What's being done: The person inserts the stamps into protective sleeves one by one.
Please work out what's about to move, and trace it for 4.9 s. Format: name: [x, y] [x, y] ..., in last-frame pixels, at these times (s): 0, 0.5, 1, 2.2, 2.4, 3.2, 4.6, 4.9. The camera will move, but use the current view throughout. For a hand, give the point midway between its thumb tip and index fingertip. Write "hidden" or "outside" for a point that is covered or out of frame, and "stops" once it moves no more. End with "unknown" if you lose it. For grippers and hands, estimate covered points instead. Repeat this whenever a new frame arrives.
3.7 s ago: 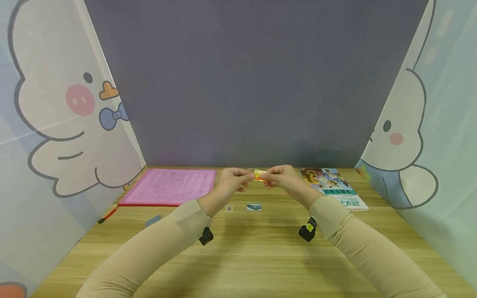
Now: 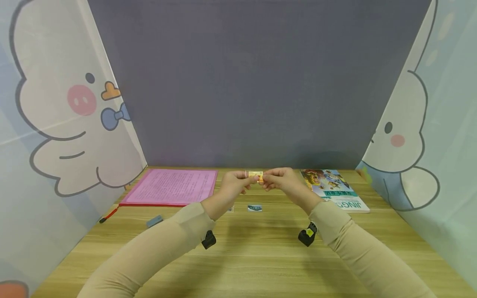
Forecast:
yellow-orange stamp: [256, 176] [257, 177] [258, 177] [258, 177] [259, 178] [271, 180] [282, 203] [283, 206]
clear plastic stamp sleeve: [255, 176] [256, 177] [257, 177] [258, 177] [259, 178] [271, 180] [282, 203] [283, 206]
left hand: [256, 181] [257, 180] [250, 179] [251, 180] [252, 180] [265, 182] [275, 208] [273, 205]
right hand: [262, 179] [263, 180] [264, 180] [265, 179] [267, 176] [278, 179] [290, 207] [289, 209]

